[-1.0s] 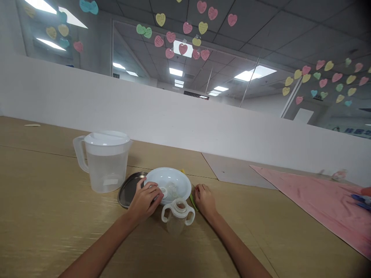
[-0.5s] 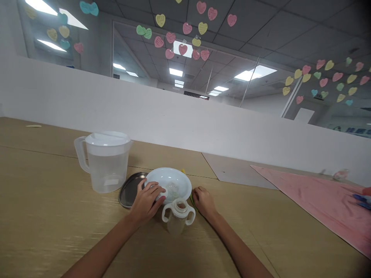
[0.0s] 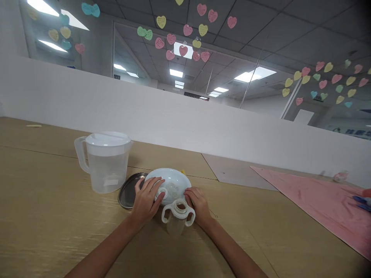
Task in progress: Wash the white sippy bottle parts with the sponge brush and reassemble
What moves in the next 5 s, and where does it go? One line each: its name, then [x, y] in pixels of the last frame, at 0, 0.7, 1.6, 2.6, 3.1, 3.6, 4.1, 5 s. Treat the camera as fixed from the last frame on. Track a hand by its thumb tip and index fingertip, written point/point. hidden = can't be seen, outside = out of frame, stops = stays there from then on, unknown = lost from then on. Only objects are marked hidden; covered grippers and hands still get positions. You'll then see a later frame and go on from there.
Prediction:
yellow sponge brush with green handle: [184, 172] [184, 172] [184, 172] [191, 187] [191, 182] [193, 179] [177, 182] [173, 192]
clear spout with weighted straw: hidden hidden hidden hidden hidden [151, 183] [150, 182] [145, 172]
left hand: [162, 192]/[165, 183] [166, 196]/[165, 196] [165, 198]/[163, 201] [163, 197]/[162, 194] [165, 196]/[161, 197] [156, 184]/[150, 173] [157, 183]/[149, 173] [145, 174]/[138, 170]
right hand: [188, 196]/[184, 196] [179, 206]/[175, 197] [194, 195]/[192, 198] [189, 197]/[191, 198] [197, 189]/[194, 189] [199, 187]/[197, 187] [189, 197]/[185, 189] [190, 200]/[184, 195]

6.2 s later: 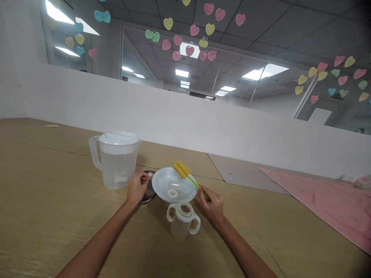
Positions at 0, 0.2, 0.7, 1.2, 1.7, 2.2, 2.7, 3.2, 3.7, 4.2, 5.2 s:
yellow sponge brush with green handle: [191, 179] [192, 179] [193, 180] [188, 184] [183, 189] [184, 188] [184, 185] [182, 190] [181, 191] [187, 179] [191, 180]
clear spout with weighted straw: [146, 178] [144, 179] [138, 184] stops
clear plastic bottle cap: [174, 186] [174, 186] [174, 186] [174, 186] [169, 186] [164, 187] [161, 183] [158, 182] [169, 183] [147, 175] [151, 175]
left hand: [149, 177]/[149, 178] [150, 178]/[150, 179] [165, 187]/[165, 190] [167, 191]/[163, 198] [166, 189]/[165, 187] [166, 189]/[166, 184] [161, 188]/[162, 178] [156, 177]/[157, 172] [166, 190]/[169, 176] [144, 178]/[149, 165] [154, 182]/[159, 175]
right hand: [201, 191]/[197, 187] [201, 191]/[198, 187] [204, 188]/[201, 186] [198, 191]/[196, 190] [196, 194]/[191, 193] [196, 194]/[191, 192] [197, 193]/[192, 191] [197, 198]/[191, 195] [196, 204]/[189, 198] [201, 194]/[196, 190] [203, 188]/[201, 189]

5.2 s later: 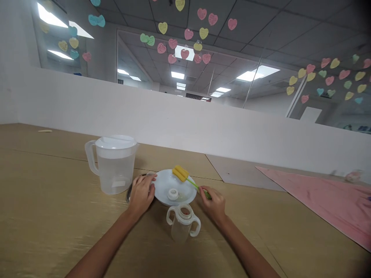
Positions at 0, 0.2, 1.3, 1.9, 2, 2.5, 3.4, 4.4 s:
yellow sponge brush with green handle: [190, 181] [188, 188] [185, 193] [183, 193] [184, 193] [189, 185] [187, 179] [186, 189]
left hand: [152, 185]/[158, 178] [164, 191]/[169, 191] [174, 201]/[177, 199] [175, 200]/[179, 206] [175, 200]/[179, 205] [169, 190]/[170, 186] [158, 183]/[161, 179] [145, 183]/[148, 177]
right hand: [202, 189]/[200, 190] [200, 188]/[201, 193] [197, 189]/[203, 203] [195, 190]/[199, 204] [196, 189]/[200, 202] [203, 184]/[201, 193] [200, 183]/[199, 189] [196, 189]/[195, 193]

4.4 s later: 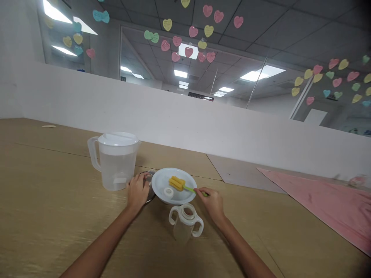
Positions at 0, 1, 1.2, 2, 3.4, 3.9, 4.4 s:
white screw ring: [169, 192] [159, 183] [153, 178] [145, 181] [149, 183] [149, 187] [149, 192]
left hand: [146, 181]/[149, 175] [161, 185]/[162, 183] [156, 181]/[158, 180] [146, 182]/[148, 177] [148, 187]/[153, 179] [148, 181]/[148, 171] [190, 236]/[191, 202]

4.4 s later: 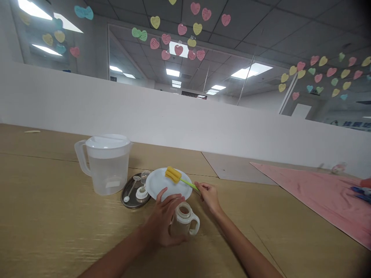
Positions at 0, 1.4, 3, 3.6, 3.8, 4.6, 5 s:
yellow sponge brush with green handle: [183, 180] [179, 190] [196, 180] stops
sippy bottle with white handles: [182, 221] [146, 183] [164, 201] [176, 216] [176, 221] stops
clear spout with weighted straw: [132, 188] [132, 188] [132, 188] [132, 188] [132, 188] [135, 176] [136, 171]
left hand: [185, 235]/[185, 201] [151, 189]/[161, 184] [170, 215]/[163, 191] [176, 227]/[179, 201] [159, 196]/[161, 187] [138, 185]/[135, 191] [141, 176]/[142, 169]
right hand: [195, 182]/[195, 189] [188, 190]/[188, 192] [204, 186]/[203, 186] [199, 192]/[197, 195] [201, 193]/[197, 194] [202, 194]/[197, 189] [204, 191]/[197, 182]

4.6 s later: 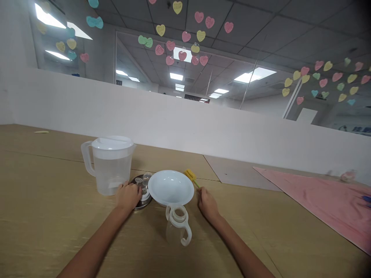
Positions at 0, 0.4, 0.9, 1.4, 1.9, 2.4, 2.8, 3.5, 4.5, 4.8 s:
clear spout with weighted straw: [138, 177] [139, 172] [164, 184] [166, 195] stops
thin wire straw brush: hidden hidden hidden hidden [201, 217] [186, 212] [188, 210] [189, 208] [194, 210] [189, 208]
left hand: [140, 186]/[137, 193] [143, 178]/[144, 170] [164, 198]/[168, 184] [164, 198]/[168, 193] [163, 193]/[168, 190] [163, 192]/[166, 189] [164, 193]/[168, 190] stops
right hand: [204, 198]/[199, 193] [205, 195]/[199, 185] [205, 195]/[197, 188] [202, 191]/[197, 185] [194, 206]/[188, 199] [190, 223]/[185, 215] [194, 214]/[186, 206] [195, 214]/[187, 204] [200, 212]/[190, 208] [196, 210]/[186, 207]

